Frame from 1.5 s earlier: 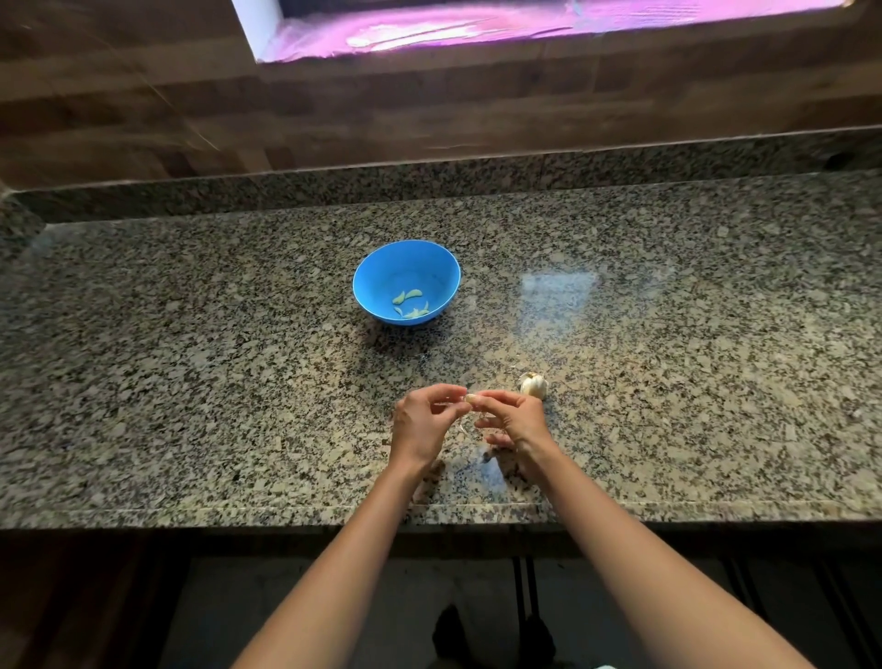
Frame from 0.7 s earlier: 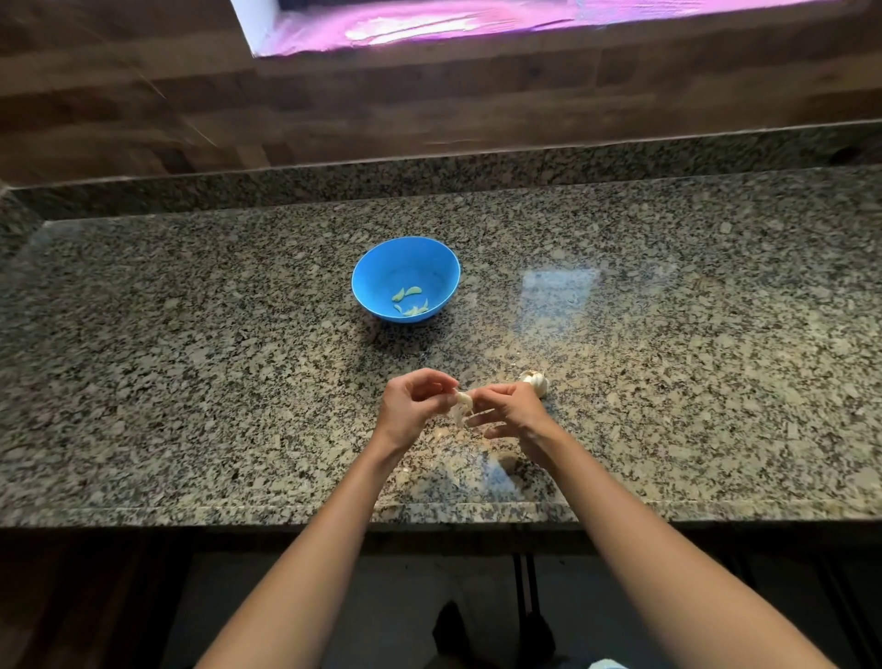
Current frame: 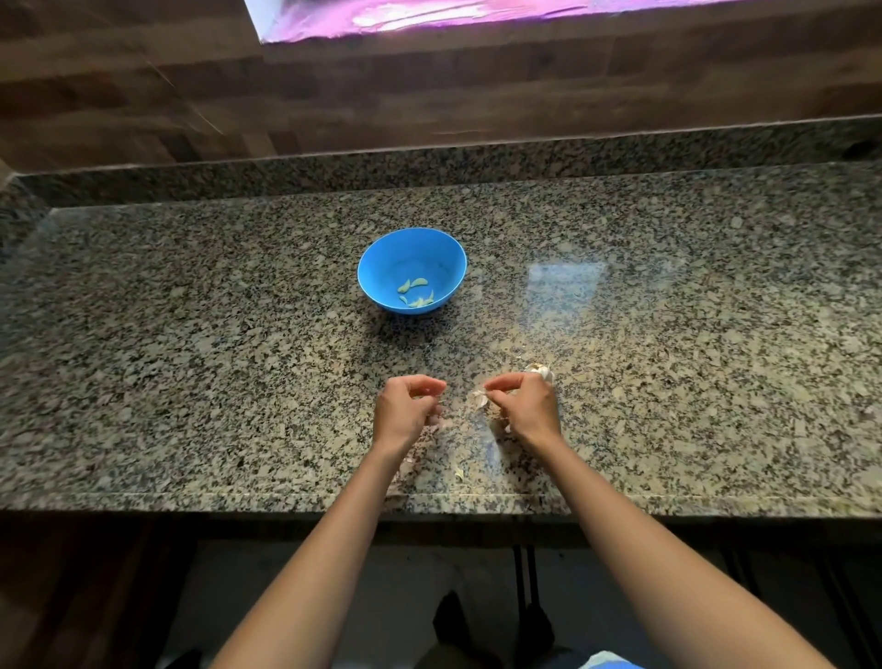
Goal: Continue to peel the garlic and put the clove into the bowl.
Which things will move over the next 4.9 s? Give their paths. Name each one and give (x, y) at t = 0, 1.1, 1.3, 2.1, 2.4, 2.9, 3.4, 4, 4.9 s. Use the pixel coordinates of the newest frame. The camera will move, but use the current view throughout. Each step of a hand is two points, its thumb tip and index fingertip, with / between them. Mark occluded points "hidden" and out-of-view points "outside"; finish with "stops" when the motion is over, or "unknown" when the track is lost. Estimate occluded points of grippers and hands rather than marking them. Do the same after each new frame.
garlic clove: hidden hidden (492, 366) (401, 380) (392, 388) stops
bunch of garlic skins: (481, 399) (486, 389) (486, 389) (486, 389) (486, 389) (520, 414) (492, 420) (492, 413) (542, 405)
left hand: (433, 399)/(441, 386) (514, 362)/(513, 359) (492, 359)/(491, 349) (399, 380)/(403, 375) (450, 372)/(468, 353) (460, 426)/(471, 415) (491, 400)/(486, 390) (486, 386)/(501, 372) (500, 473)/(459, 389)
right hand: (490, 389)/(486, 383) (531, 386)/(529, 372) (488, 377)/(493, 356) (484, 385)/(485, 391) (527, 387)/(521, 381) (527, 394)/(520, 399) (486, 405)/(479, 408) (495, 408)/(484, 403) (542, 403)/(537, 399)

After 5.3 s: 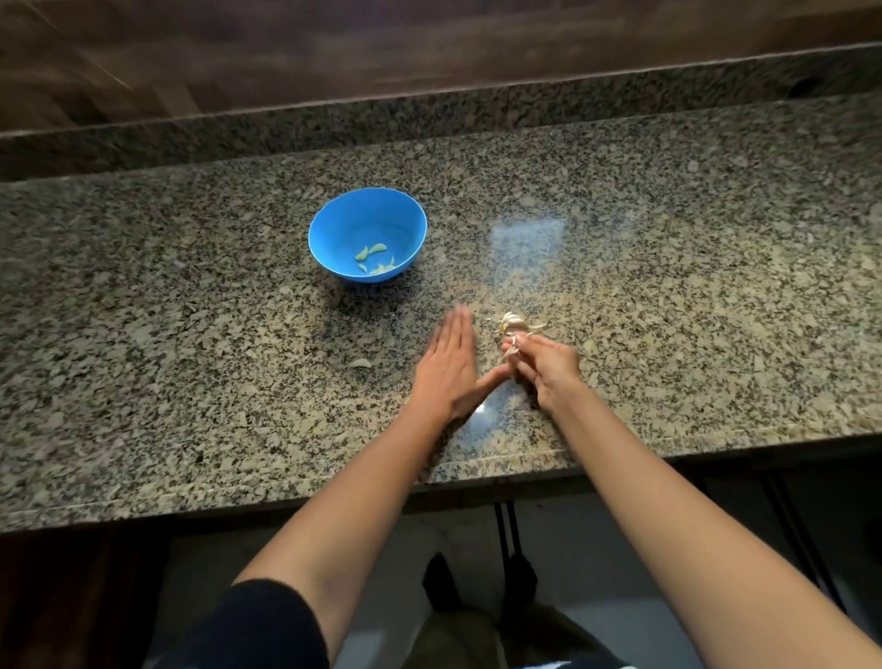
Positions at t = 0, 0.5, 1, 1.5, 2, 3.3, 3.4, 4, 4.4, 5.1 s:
bunch of garlic skins: (513, 346) (533, 343) (483, 374) (506, 380) (515, 396) (586, 389) (579, 389) (553, 362) (551, 373) (609, 382)
left hand: (512, 366)/(461, 308) (509, 373)/(520, 357) (385, 427)/(416, 404) (383, 398)/(393, 383) (444, 424)/(447, 423) (530, 333)/(527, 348) (531, 341)/(528, 350) (544, 349)/(543, 348) (539, 343)/(544, 340) (551, 416)/(564, 380)
right hand: (514, 341)/(510, 337) (535, 337)/(539, 334) (484, 368)/(483, 365) (507, 372)/(505, 367) (516, 385)/(511, 380) (580, 378)/(572, 374) (573, 378)/(566, 374) (544, 360)/(537, 352) (541, 358)/(533, 353) (603, 369)/(595, 361)

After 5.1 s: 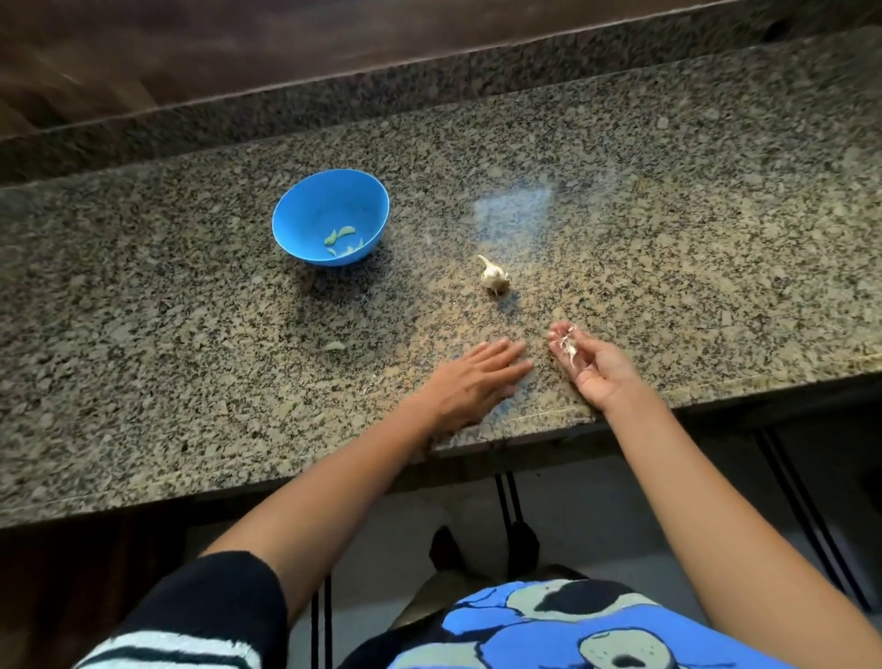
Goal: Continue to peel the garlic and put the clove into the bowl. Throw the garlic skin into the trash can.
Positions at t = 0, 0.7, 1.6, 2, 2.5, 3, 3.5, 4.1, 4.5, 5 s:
bunch of garlic skins: (569, 346) (468, 361) outside outside outside hidden hidden hidden hidden hidden
left hand: (519, 383)/(531, 348) (412, 391)/(414, 396) outside outside outside outside outside (246, 369)/(248, 356) (340, 324)/(343, 324) (440, 223)/(460, 208)
right hand: (569, 334)/(560, 327) (464, 350)/(453, 346) outside outside outside outside outside (250, 369)/(242, 358) (414, 310)/(410, 305) (506, 277)/(496, 268)

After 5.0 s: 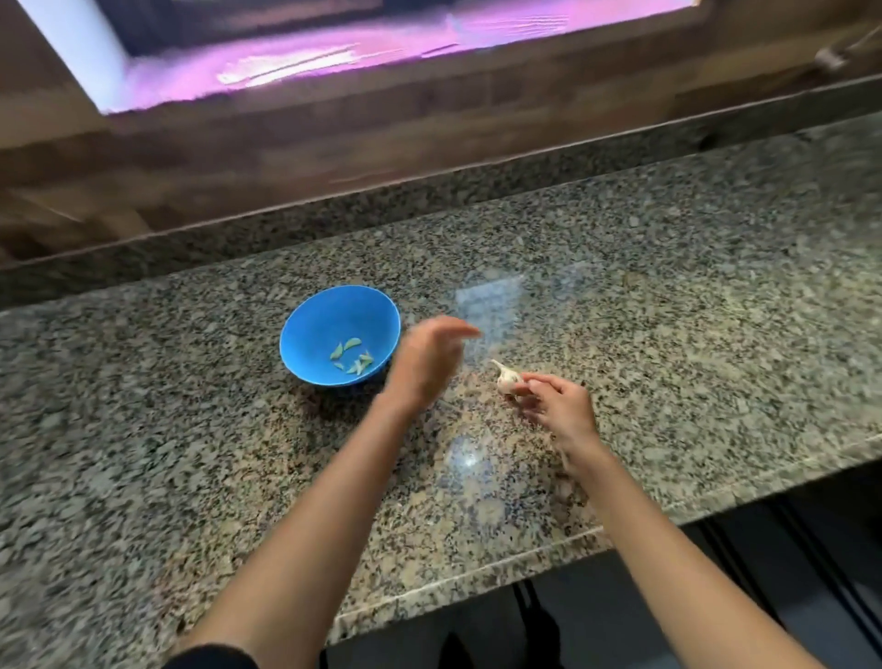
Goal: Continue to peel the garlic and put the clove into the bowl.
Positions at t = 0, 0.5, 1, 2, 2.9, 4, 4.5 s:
garlic bulb: (509, 381) (492, 399) (488, 403) hidden (516, 403) stops
left hand: (457, 337)/(475, 321) (500, 409)/(491, 397) (488, 404)/(484, 397) (447, 432)/(436, 430) (445, 432)/(447, 455) (431, 447)/(440, 448) (423, 444)/(427, 447)
right hand: (528, 386)/(518, 377) (494, 399)/(493, 388) (489, 405)/(481, 390) (485, 395)/(476, 373) (448, 432)/(441, 437) (465, 436)/(439, 412) (435, 441)/(434, 455)

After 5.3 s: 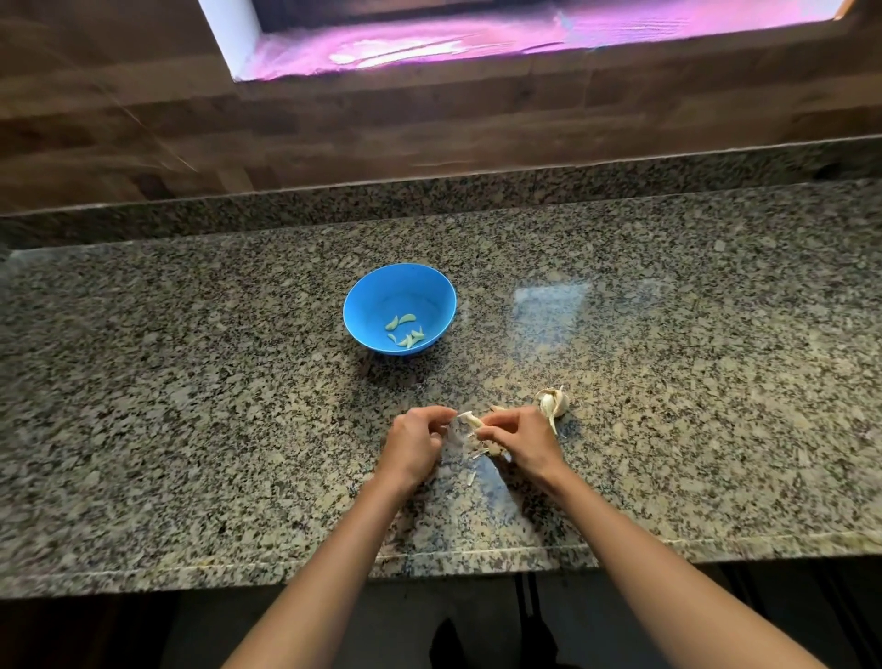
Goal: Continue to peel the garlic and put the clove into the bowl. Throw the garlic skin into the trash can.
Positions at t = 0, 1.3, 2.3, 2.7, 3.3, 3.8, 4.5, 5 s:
garlic clove: (471, 419) (394, 420) stops
bunch of garlic skins: (482, 448) hidden (500, 446) (553, 447) (470, 451) outside outside outside
left hand: (441, 428)/(453, 408) (501, 456)/(510, 422) (454, 440)/(463, 420) (521, 448)/(510, 402) (432, 485)/(438, 484) outside outside outside
right hand: (475, 434)/(473, 427) (527, 422)/(522, 418) (499, 448)/(493, 444) (550, 444)/(541, 438) (471, 446)/(462, 442) outside outside outside

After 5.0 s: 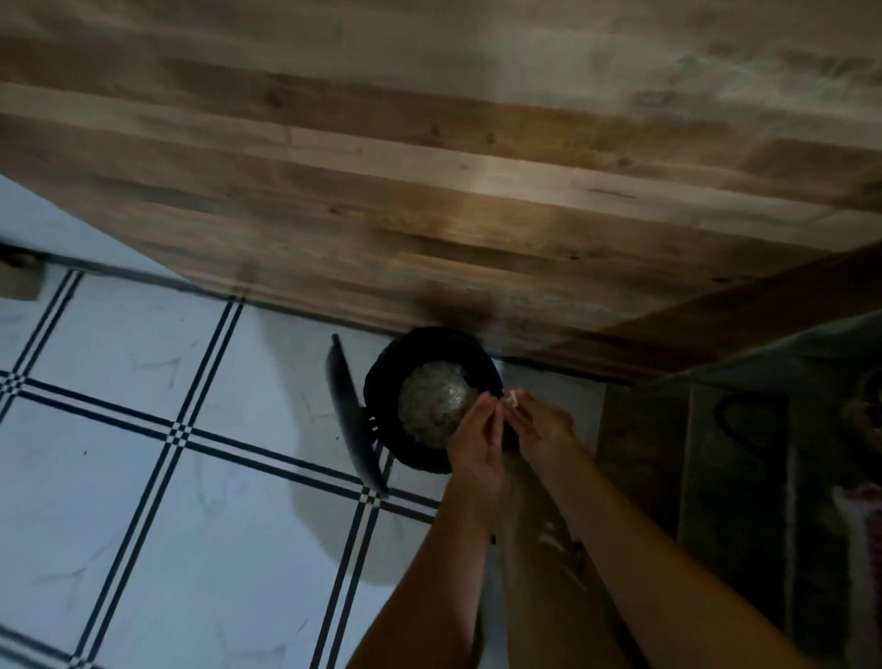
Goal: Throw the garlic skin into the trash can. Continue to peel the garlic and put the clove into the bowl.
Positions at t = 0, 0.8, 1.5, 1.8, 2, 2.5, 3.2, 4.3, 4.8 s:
bunch of garlic skins: (511, 399) (449, 394) hidden hidden hidden hidden hidden hidden hidden
left hand: (486, 407)/(487, 402) (443, 403)/(445, 389) outside unknown
right hand: (512, 394)/(506, 396) (457, 392)/(460, 397) outside unknown

